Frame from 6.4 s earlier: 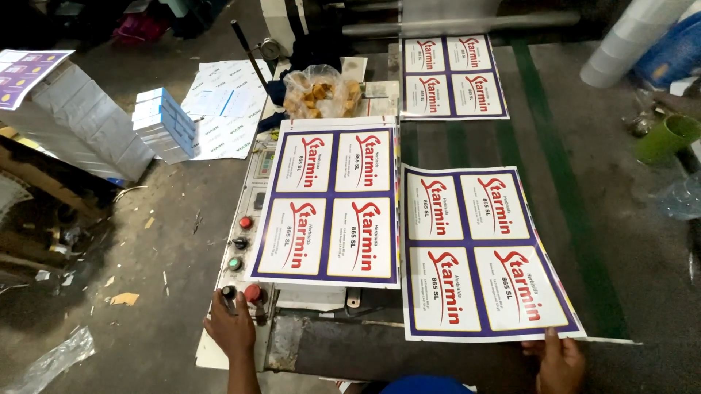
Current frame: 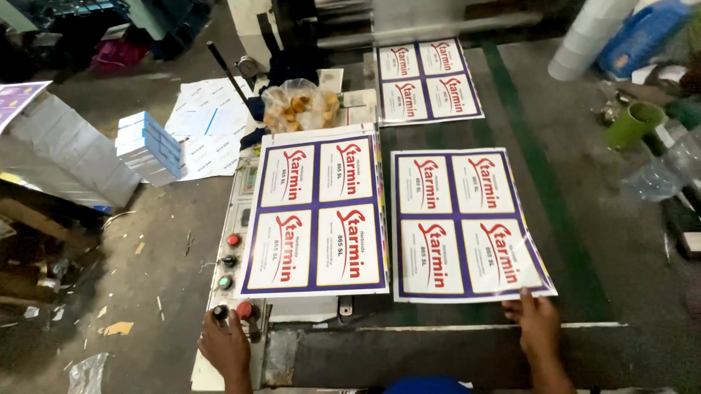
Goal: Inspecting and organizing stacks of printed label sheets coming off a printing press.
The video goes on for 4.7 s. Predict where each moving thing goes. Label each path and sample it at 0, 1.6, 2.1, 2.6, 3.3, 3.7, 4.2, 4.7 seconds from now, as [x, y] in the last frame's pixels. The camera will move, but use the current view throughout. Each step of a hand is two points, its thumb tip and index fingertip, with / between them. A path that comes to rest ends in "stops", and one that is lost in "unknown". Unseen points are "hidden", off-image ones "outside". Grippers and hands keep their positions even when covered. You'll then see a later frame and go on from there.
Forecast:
Starmin printed label sheet: [458, 218] [464, 198] stops
small purple sweet potato: hidden outside outside outside [587, 348] [579, 338] [555, 330] [548, 329]
right hand: [527, 289]/[521, 291] outside outside outside [594, 367]/[621, 356] [593, 361]/[606, 343] [574, 351]/[578, 334] [566, 346]/[573, 335]

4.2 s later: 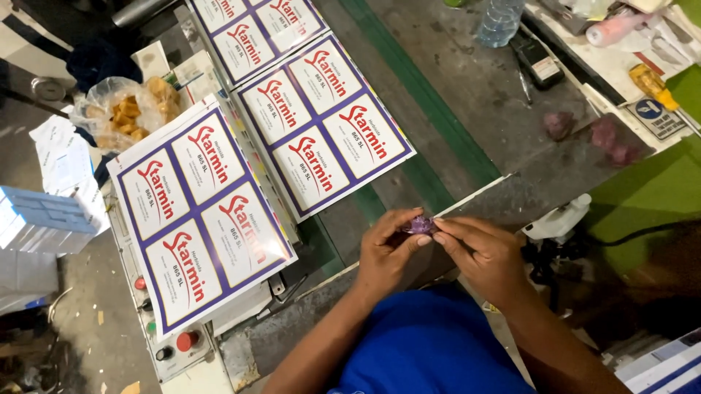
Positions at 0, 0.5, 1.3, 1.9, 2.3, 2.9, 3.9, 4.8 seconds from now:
small purple sweet potato: [421, 225] [416, 227] [396, 221] [403, 226] [401, 229] [401, 230] [396, 226] [364, 225]
left hand: [428, 240]/[422, 214] [422, 241]/[417, 215] [394, 229]/[387, 206] [403, 244]/[396, 215] [404, 246]/[399, 218] [404, 244]/[400, 216] [388, 231]/[391, 213] [340, 224]/[374, 219]
right hand: [441, 236]/[439, 219] [434, 235]/[435, 223] [421, 228]/[423, 223] [416, 235]/[415, 212] [416, 228]/[416, 216] [415, 232]/[414, 218] [413, 226]/[404, 213] [449, 204]/[443, 194]

